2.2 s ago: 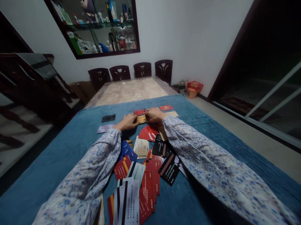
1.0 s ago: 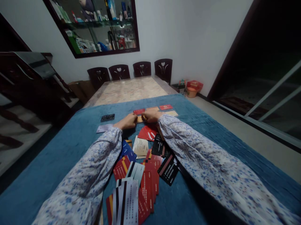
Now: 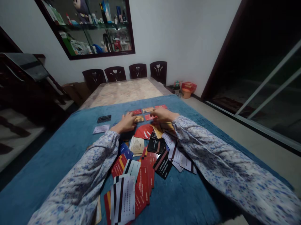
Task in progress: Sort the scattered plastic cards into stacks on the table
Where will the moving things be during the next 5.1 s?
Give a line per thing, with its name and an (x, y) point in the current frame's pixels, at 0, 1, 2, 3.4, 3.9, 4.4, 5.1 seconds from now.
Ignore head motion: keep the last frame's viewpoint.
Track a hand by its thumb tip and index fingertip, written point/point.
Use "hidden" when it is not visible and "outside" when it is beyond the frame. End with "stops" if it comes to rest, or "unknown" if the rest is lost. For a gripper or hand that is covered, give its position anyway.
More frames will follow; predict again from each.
gold card stack: (158, 131) (159, 132) (154, 133) (150, 131) (149, 130) (149, 128) (147, 126)
left hand: (135, 125)/(137, 122) (151, 134)/(161, 134) (152, 138)/(153, 137) (147, 138)/(145, 138) (145, 136)/(145, 140) (141, 130)/(146, 131) (140, 130)/(147, 124)
right hand: (154, 120)/(151, 117) (162, 127)/(161, 128) (159, 130)/(152, 131) (158, 133)/(157, 134) (157, 133)/(156, 134) (156, 128)/(154, 130) (153, 127)/(150, 123)

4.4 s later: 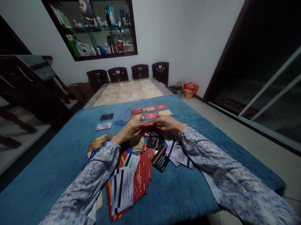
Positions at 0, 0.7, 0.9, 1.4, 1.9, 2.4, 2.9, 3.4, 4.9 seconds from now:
gold card stack: (149, 126) (147, 124) (147, 124) (147, 124) (147, 124) (147, 123) (148, 120) (147, 114) (149, 109)
left hand: (141, 128)/(145, 129) (140, 128)/(147, 122) (139, 128)/(146, 122) (140, 129)/(145, 121) (139, 129)/(144, 119) (141, 129)/(144, 119) (141, 125)/(144, 118) (142, 120)/(145, 116) (145, 112)/(146, 112)
right hand: (156, 126)/(153, 128) (153, 125)/(150, 121) (153, 125)/(151, 121) (153, 125)/(150, 120) (152, 126)/(149, 118) (151, 124)/(149, 118) (153, 124)/(151, 119) (155, 117)/(153, 116) (155, 110)/(152, 110)

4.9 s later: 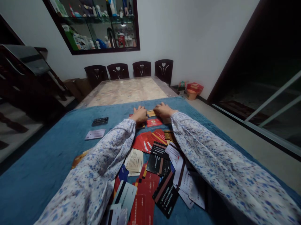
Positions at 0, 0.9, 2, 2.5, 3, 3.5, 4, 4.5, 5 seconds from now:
red card stack: (154, 136) (154, 136) (154, 136) (154, 136) (158, 140) (151, 143) (149, 143) (147, 144) (145, 144)
left hand: (146, 117)/(147, 116) (145, 117)/(147, 117) (150, 131)/(158, 128) (147, 142)/(161, 137) (146, 143)/(158, 137) (141, 143)/(147, 142) (141, 143)/(146, 141) (141, 142)/(142, 143) (140, 141)/(139, 145)
right hand: (158, 114)/(154, 114) (157, 115)/(153, 114) (159, 121)/(156, 117) (161, 128)/(157, 123) (159, 132)/(158, 131) (156, 137)/(154, 136) (154, 137)/(150, 136) (151, 138)/(149, 136) (149, 142)/(149, 138)

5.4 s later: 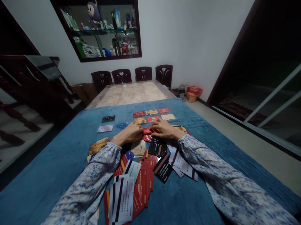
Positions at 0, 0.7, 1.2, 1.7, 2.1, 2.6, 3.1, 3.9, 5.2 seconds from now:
red card stack: (147, 131) (149, 128) (149, 127) (148, 127) (147, 127) (147, 126) (147, 127) (147, 125) (138, 113)
left hand: (141, 133)/(140, 136) (140, 131)/(145, 131) (139, 131)/(146, 128) (139, 130)/(145, 125) (139, 130)/(145, 123) (140, 130)/(145, 123) (140, 132)/(145, 121) (141, 132)/(144, 123) (135, 119)/(136, 117)
right hand: (151, 135)/(149, 132) (154, 126)/(154, 129) (154, 127)/(151, 126) (154, 126)/(149, 122) (154, 129)/(148, 122) (154, 129)/(148, 122) (153, 129)/(149, 120) (152, 130)/(150, 122) (145, 116)/(144, 115)

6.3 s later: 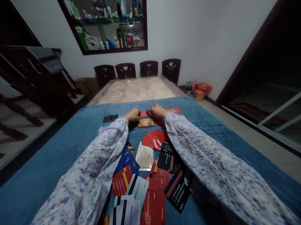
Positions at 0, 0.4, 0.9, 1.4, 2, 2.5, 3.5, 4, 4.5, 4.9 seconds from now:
gold card stack: (193, 135) (193, 135) (193, 135) (193, 135) (193, 135) (193, 135) (187, 135) stops
left hand: (138, 119)/(139, 118) (138, 119)/(140, 118) (138, 118)/(141, 116) (141, 117)/(144, 115) (158, 124)/(161, 122) (172, 132)/(175, 130) (176, 136)/(177, 139) (175, 135)/(174, 139) (175, 131)/(174, 134) (176, 131)/(174, 135)
right hand: (149, 115)/(147, 114) (150, 115)/(146, 113) (151, 115)/(149, 112) (159, 115)/(157, 113) (177, 121)/(176, 122) (189, 128)/(187, 129) (191, 137)/(187, 136) (190, 137)/(186, 137) (190, 132)/(190, 138) (193, 133)/(188, 135)

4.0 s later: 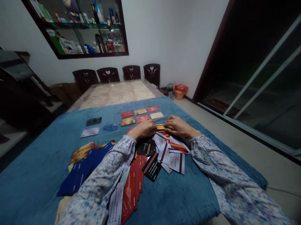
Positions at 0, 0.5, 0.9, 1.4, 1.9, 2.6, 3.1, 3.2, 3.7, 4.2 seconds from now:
left hand: (154, 129)/(154, 133) (154, 126)/(153, 129) (155, 126)/(153, 129) (153, 124)/(155, 127) (153, 124)/(155, 125) (154, 126)/(158, 122) (156, 125)/(159, 125) (156, 125)/(158, 126) (151, 126)/(154, 125) (151, 125)/(155, 122)
right hand: (165, 129)/(163, 130) (165, 126)/(166, 130) (167, 126)/(164, 128) (168, 124)/(166, 125) (168, 124)/(167, 125) (168, 122)/(165, 122) (162, 123)/(160, 124) (162, 123)/(160, 124) (166, 122)/(164, 122) (166, 122)/(162, 120)

